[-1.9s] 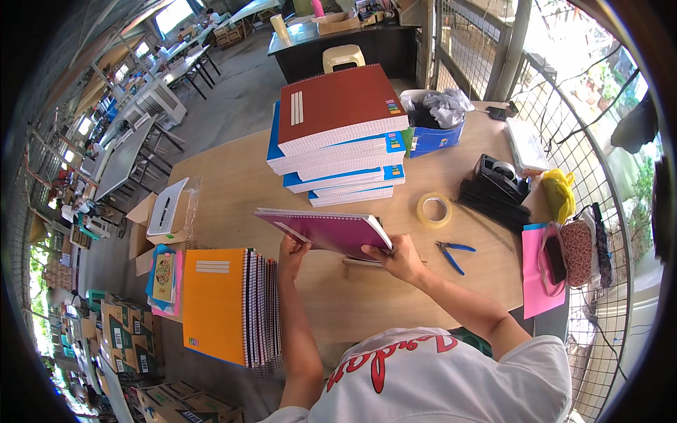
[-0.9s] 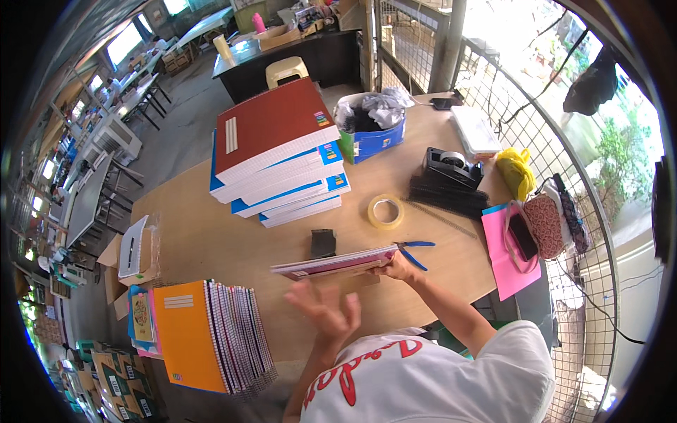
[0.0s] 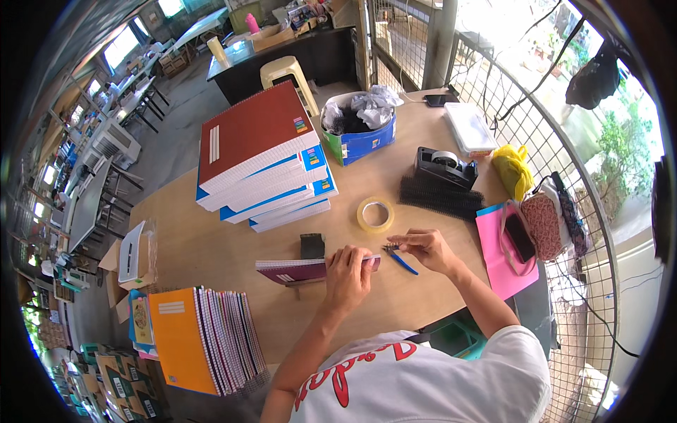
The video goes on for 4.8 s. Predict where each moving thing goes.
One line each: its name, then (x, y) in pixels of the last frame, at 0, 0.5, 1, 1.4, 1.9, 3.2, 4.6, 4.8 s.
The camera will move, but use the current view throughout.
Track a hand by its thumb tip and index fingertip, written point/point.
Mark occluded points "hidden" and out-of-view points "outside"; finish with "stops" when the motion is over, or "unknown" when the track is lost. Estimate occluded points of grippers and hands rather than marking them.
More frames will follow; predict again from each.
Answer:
purple notebook: (315, 271) (316, 275) (315, 276) (313, 276) (320, 277) (331, 282) (325, 281) (324, 280)
dark green curved rubber pad: (312, 246) (312, 246) (312, 246) (312, 246) (315, 249) (370, 272) (335, 253) (342, 257)
black spiral binding coil: (415, 239) (405, 250) (414, 264) (408, 271) (400, 279) (412, 282) (374, 279) (376, 282)
left hand: (375, 261)/(368, 255) (372, 269)/(371, 265) (367, 271)/(370, 264) (368, 277)/(371, 271) (388, 284)/(384, 281) (350, 286)/(330, 269) (322, 282)/(285, 267) (324, 282)/(290, 269)
right hand: (404, 249)/(392, 238) (391, 265)/(386, 260) (386, 272)/(382, 261) (379, 271)/(381, 261) (329, 263)/(310, 251) (386, 268)/(372, 260) (342, 266)/(337, 253) (347, 269)/(341, 260)

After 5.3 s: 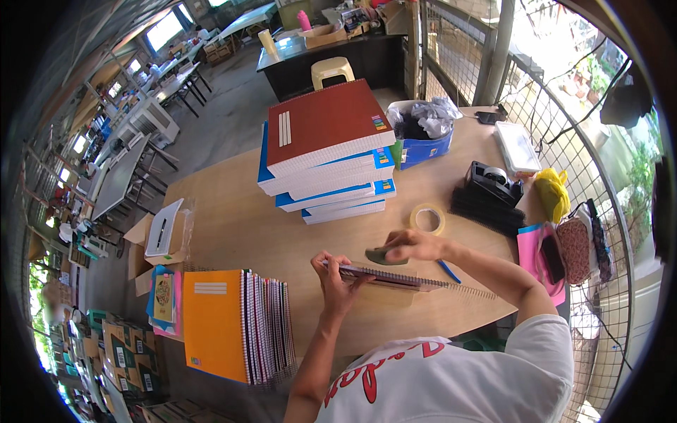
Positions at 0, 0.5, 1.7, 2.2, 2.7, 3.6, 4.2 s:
purple notebook: (381, 278) (389, 280) (387, 278) (388, 280) (390, 277) (395, 273) (468, 283)
reddish-brown notebook: (326, 122) (326, 122) (326, 122) (326, 122) (326, 122) (326, 122) (312, 118)
blue-handled cutting pliers: (447, 270) (447, 270) (447, 270) (447, 270) (381, 251) (371, 235) (493, 251)
dark green curved rubber pad: (385, 255) (370, 262) (354, 255) (377, 246) stops
black spiral binding coil: (421, 281) (413, 279) (398, 272) (396, 277) (401, 273) (396, 262) (438, 300)
left hand: (377, 277)/(344, 258) (365, 272)/(341, 259) (336, 267)/(319, 254) (345, 273)/(335, 264) (348, 267)/(339, 248) (353, 264)/(332, 241) (273, 140)/(261, 146)
right hand: (387, 267)/(379, 262) (375, 257)/(363, 253) (354, 260)/(348, 254) (419, 256)/(426, 236) (386, 253)/(377, 232) (378, 259)/(374, 240) (488, 267)/(496, 244)

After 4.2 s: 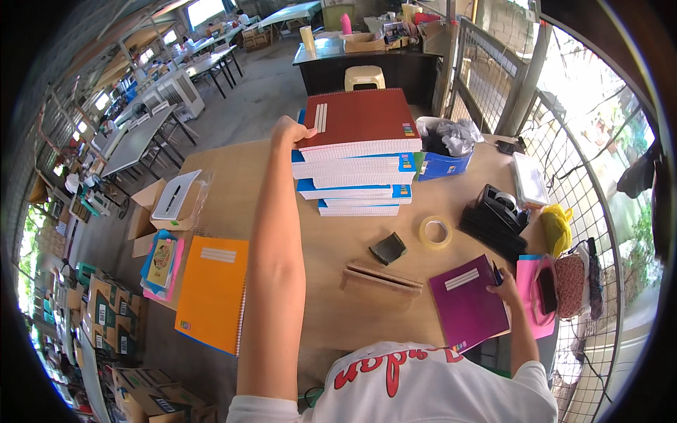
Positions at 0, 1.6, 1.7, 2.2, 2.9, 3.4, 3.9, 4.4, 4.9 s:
reddish-brown notebook: (358, 117) (384, 277) (376, 277) (371, 264) stops
blue-handled cutting pliers: (497, 275) (441, 289) (429, 285) (461, 285) (467, 292) stops
black spiral binding coil: hidden hidden hidden hidden hidden (470, 259) (458, 268) (455, 268) (453, 273)
left hand: (319, 129)/(306, 132) (347, 273)/(345, 256) (342, 278)/(339, 260) (417, 273)/(424, 258) (437, 270)/(433, 262) (427, 270)/(428, 266) (427, 267)/(427, 264) (427, 268)/(427, 263) (421, 271)/(424, 266)
right hand: (490, 291)/(502, 272) (420, 299)/(430, 280) (411, 293)/(422, 274) (446, 291)/(461, 276) (499, 229)/(500, 222) (450, 263)/(445, 257) (442, 271)/(441, 264) (443, 269)/(443, 262) (442, 275)/(440, 267)

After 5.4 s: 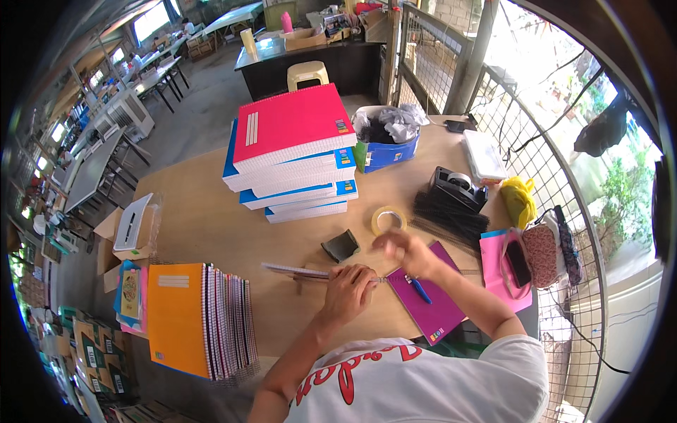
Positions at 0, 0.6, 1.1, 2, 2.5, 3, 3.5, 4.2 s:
reddish-brown notebook: (317, 275) (320, 272) (324, 273) (330, 272) stops
dark green curved rubber pad: (341, 246) (395, 247) (390, 255) (372, 260) (361, 252) (349, 252) (329, 251) (312, 248)
black spiral binding coil: (407, 274) (403, 267) (393, 274) (376, 276) (364, 271) (352, 271) (342, 272) (333, 267)
left hand: (377, 283)/(376, 276) (373, 279)/(364, 275) (372, 282)/(361, 262) (344, 271)/(334, 260) (345, 274)/(328, 253) (320, 271)/(291, 259) (321, 269)/(293, 257) (298, 264)/(280, 253)
right hand: (378, 250)/(376, 243) (392, 253)/(378, 253) (392, 269)/(383, 259) (381, 263)/(372, 255) (364, 260)/(352, 252) (349, 263)/(339, 253) (335, 260)/(325, 253) (315, 259)/(312, 251)

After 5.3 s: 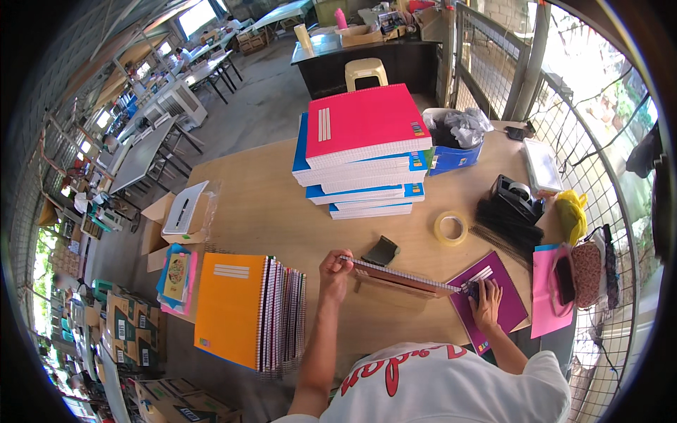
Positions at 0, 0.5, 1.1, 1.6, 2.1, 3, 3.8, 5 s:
reddish-brown notebook: (401, 280) (400, 276) (404, 277) (402, 275) (240, 274) (231, 307) stops
bright pink notebook: (365, 121) (365, 121) (365, 121) (365, 121) (365, 121) (365, 121) (349, 106) (399, 274)
blue-handled cutting pliers: (475, 292) (366, 216) (354, 254) (406, 255) (263, 191) (245, 244) (492, 292) (492, 292)
black spiral binding coil: (402, 274) (402, 270) (407, 269) (406, 266) (182, 250) (261, 314) stops
left hand: (352, 262)/(346, 255) (355, 261)/(344, 242) (356, 258)/(339, 238) (352, 260)/(337, 241) (169, 309)/(165, 301) (186, 342)/(166, 337) (309, 121)/(296, 115) (360, 278)/(357, 258)
right hand: (471, 297)/(483, 277) (368, 248)/(355, 239) (369, 258)/(370, 252) (419, 282)/(413, 240) (265, 213)/(267, 170) (252, 258)/(257, 233) (474, 250)/(490, 230) (423, 291)/(429, 271)

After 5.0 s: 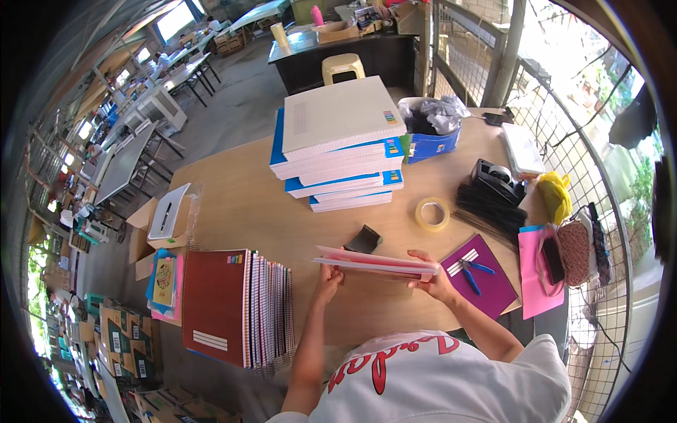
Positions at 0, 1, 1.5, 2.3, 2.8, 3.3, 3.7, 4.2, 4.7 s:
bright pink notebook: (376, 264) (363, 260) stops
dark green curved rubber pad: (363, 240) (363, 240) (363, 240) (363, 240) (363, 240) (363, 240) (343, 245) (430, 258) (428, 247)
black spiral binding coil: hidden (472, 219) (454, 241) (449, 245) (464, 250) (438, 270) (440, 271) (448, 266) (439, 263)
left hand: (337, 273)/(331, 253) (427, 252)/(420, 247) (416, 255)/(417, 250) (416, 253)/(417, 247) (414, 257)/(414, 252) (422, 271)/(420, 267) (429, 270)/(425, 267) (413, 269)/(407, 265) (414, 272)/(402, 245)
right hand: (401, 279)/(404, 258) (467, 211)/(462, 200) (435, 247)/(430, 242) (436, 253)/(431, 247) (432, 260)/(431, 252) (425, 273)/(425, 261) (338, 254)/(349, 227) (433, 255)/(423, 253) (430, 254)/(421, 251)

